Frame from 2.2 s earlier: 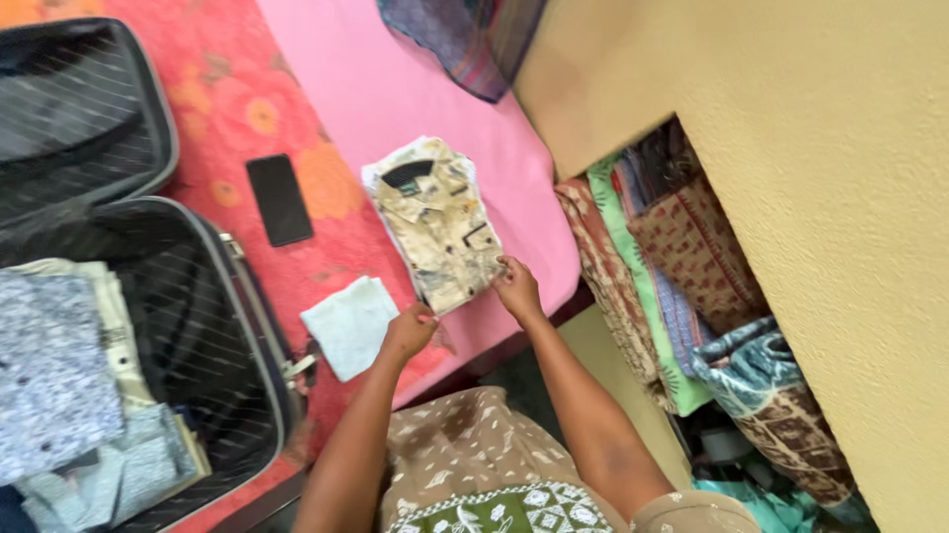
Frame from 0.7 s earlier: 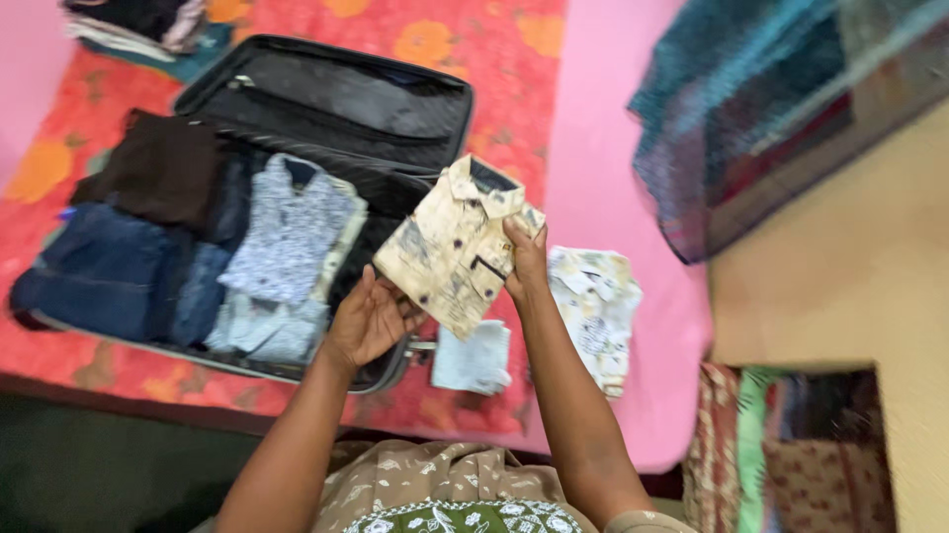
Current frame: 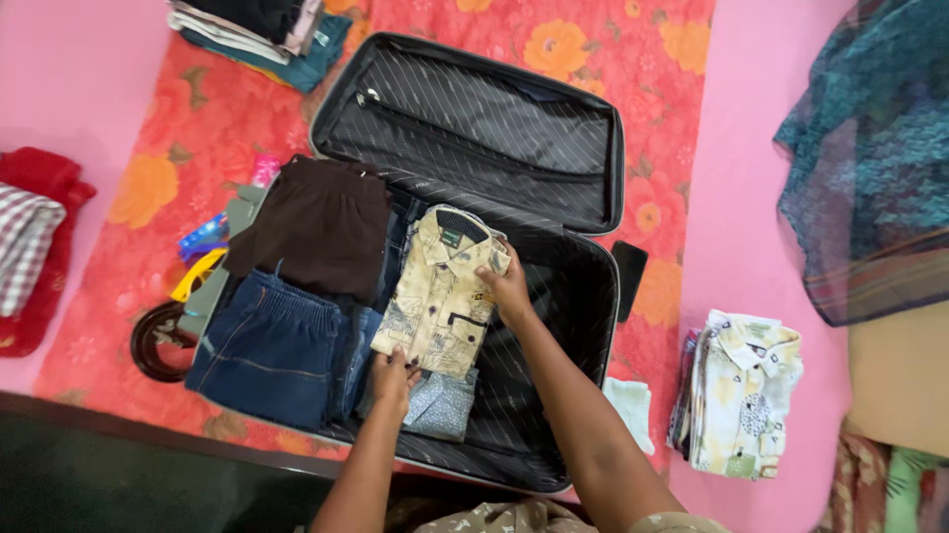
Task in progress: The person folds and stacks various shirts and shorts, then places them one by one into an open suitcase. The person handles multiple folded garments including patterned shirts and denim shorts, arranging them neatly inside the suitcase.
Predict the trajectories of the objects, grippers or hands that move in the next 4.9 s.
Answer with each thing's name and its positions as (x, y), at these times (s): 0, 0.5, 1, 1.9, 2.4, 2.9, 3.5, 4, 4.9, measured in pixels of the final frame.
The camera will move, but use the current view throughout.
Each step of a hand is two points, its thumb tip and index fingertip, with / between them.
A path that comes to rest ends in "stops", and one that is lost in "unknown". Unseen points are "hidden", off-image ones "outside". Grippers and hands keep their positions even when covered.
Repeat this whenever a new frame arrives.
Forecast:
beige printed shirt: (443, 293) (457, 301) (453, 287) (446, 278) (407, 267) stops
white patterned shirt: (746, 397) (746, 397) (746, 397) (746, 397) (746, 397) (687, 377) (716, 392) (732, 430) (588, 365)
left hand: (400, 344)/(404, 344) (408, 350)/(418, 364) (461, 349)/(451, 284) (463, 352)/(446, 293) (648, 418)/(652, 378) (632, 440)/(615, 421) (656, 431)/(653, 434) (675, 462)/(672, 464) (529, 346)/(564, 322)
right hand: (478, 269)/(494, 237) (497, 274)/(521, 246) (444, 276)/(437, 218) (465, 295)/(462, 256) (720, 418)/(737, 400) (697, 462)/(702, 454) (742, 455)/(712, 445) (771, 437)/(727, 413) (620, 351)/(592, 332)

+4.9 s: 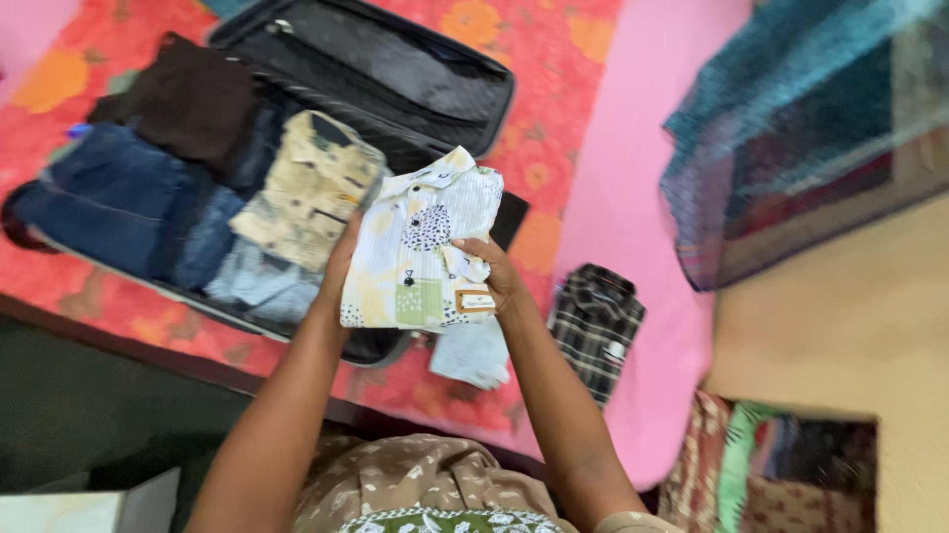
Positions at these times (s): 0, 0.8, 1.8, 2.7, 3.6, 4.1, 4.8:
white patterned shirt: (423, 247) (350, 217) (350, 255) (323, 212) (273, 188) stops
black plaid shirt: (596, 329) (596, 329) (596, 329) (596, 329) (564, 334) (568, 331) (586, 332)
left hand: (364, 218)/(411, 215) (300, 212)/(303, 172) (348, 208)/(351, 179) (327, 267)/(324, 226) (519, 402)/(510, 373) (516, 362)/(504, 362) (555, 354)/(541, 331)
right hand: (459, 244)/(442, 232) (336, 233)/(364, 217) (334, 195)/(346, 169) (324, 260)/(343, 223) (574, 408)/(582, 408) (597, 379)/(583, 379) (640, 401)/(610, 386)

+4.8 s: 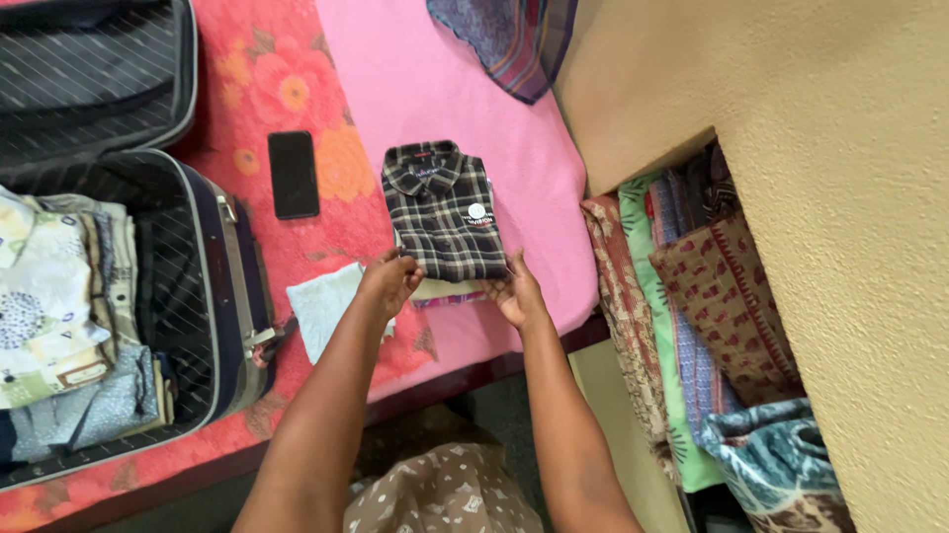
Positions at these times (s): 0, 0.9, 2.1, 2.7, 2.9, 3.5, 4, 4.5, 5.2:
black plaid shirt: (443, 215) (265, 287) (18, 313) (39, 312) (42, 306) outside (31, 306) (5, 339) (5, 339)
cream shirt with dark buttons: (445, 289) (445, 289) (445, 289) (445, 289) (445, 289) (445, 289) (445, 289) (445, 289) (424, 233)
left hand: (414, 263)/(399, 246) (174, 308)/(239, 304) (44, 308)/(2, 262) (100, 299)/(90, 261) (103, 296)/(93, 257) (49, 336)/(7, 293) (97, 346)/(77, 310) (270, 295)/(262, 266) (396, 287)/(381, 287)
right hand: (521, 247)/(492, 251) (303, 236)/(295, 218) (88, 285)/(101, 241) (44, 289)/(60, 238) (39, 281)/(56, 230) (78, 367)/(89, 318) (93, 380)/(94, 325) (384, 260)/(401, 238) (474, 277)/(471, 283)

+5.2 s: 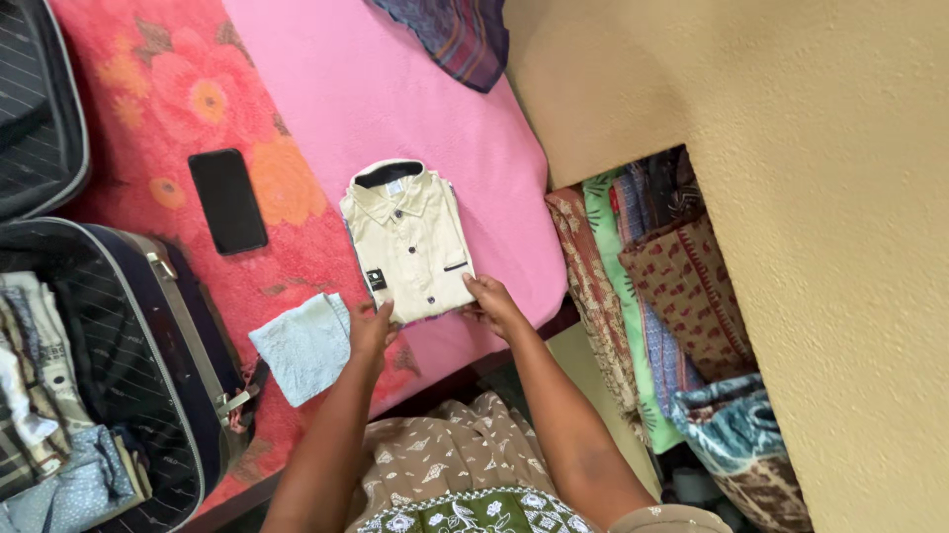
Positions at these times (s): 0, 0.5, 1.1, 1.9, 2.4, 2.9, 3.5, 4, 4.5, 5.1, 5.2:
cream shirt with dark buttons: (409, 243) (412, 240) (287, 328) outside outside (8, 394) (20, 385) (27, 392) outside stops
green patterned shirt: hidden (444, 244) (444, 244) (444, 244) (444, 244) (444, 244) (444, 244) (444, 244) (427, 246) (424, 242) (424, 239)
left hand: (389, 301)/(373, 302) (388, 276)/(377, 254) (226, 397)/(208, 334) outside outside (85, 375)/(27, 339) (100, 370)/(52, 341) (93, 379)/(43, 342) (416, 339)/(409, 318) (419, 302)/(399, 306) (412, 296)/(396, 307)
right hand: (466, 280)/(463, 286) (464, 252)/(450, 261) (343, 231)/(310, 236) outside (6, 330)/outside outside outside (89, 358)/(77, 313) (457, 270)/(468, 250) (487, 279)/(486, 275) (482, 275)/(480, 275)

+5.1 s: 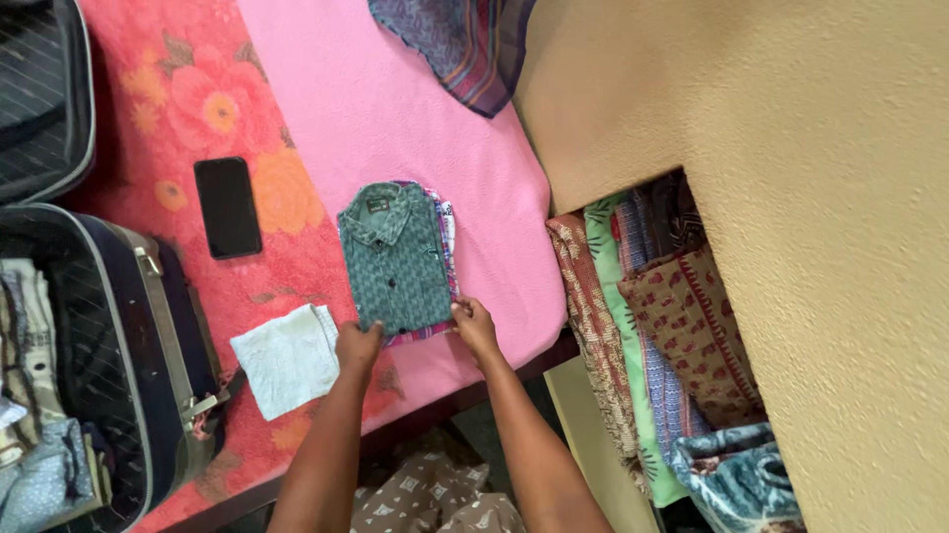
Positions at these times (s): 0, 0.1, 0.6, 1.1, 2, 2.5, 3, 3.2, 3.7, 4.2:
green patterned shirt: (394, 259) (394, 256) (352, 317) (155, 355) outside outside (47, 472) (43, 470) (92, 457) (90, 467)
left hand: (381, 321)/(361, 323) (374, 315)/(357, 324) (297, 354)/(314, 323) (74, 407)/(104, 370) outside outside outside outside (9, 496)/outside (26, 476)/(48, 460)
right hand: (453, 304)/(455, 299) (448, 299)/(447, 298) (390, 273)/(368, 274) (150, 373)/(165, 254) outside outside outside/(63, 426) (1, 496)/(57, 436) (82, 471)/(122, 424) (96, 486)/(107, 435)

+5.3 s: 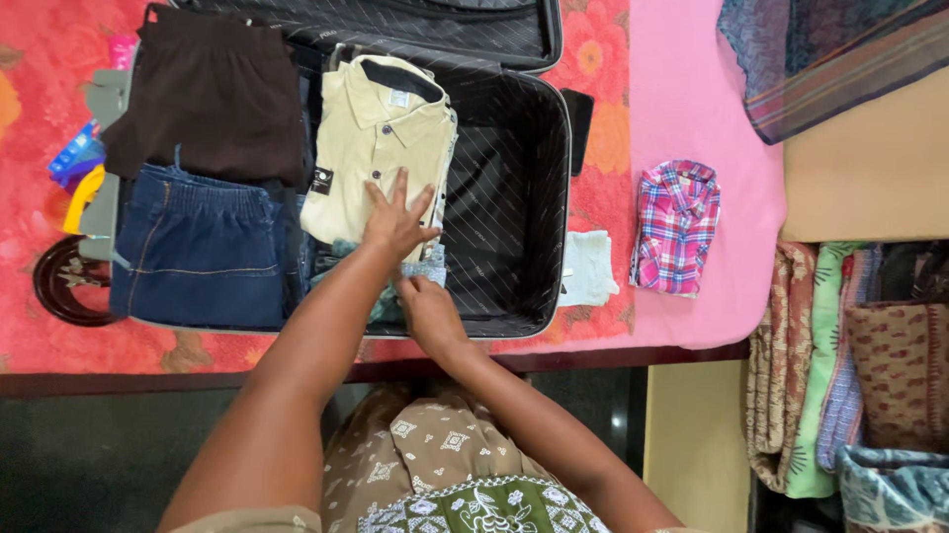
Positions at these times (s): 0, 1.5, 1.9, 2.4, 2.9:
green patterned shirt: (383, 296) (377, 291) (371, 285) (380, 294) (414, 315)
left hand: (419, 244)/(435, 232) (364, 297)/(373, 276) (356, 308)/(357, 307) (370, 302)/(368, 288) (523, 248)/(505, 236)
right hand: (407, 302)/(398, 274) (393, 317)/(380, 269) (410, 315)/(402, 283) (403, 312)/(395, 292) (556, 261)/(550, 258)

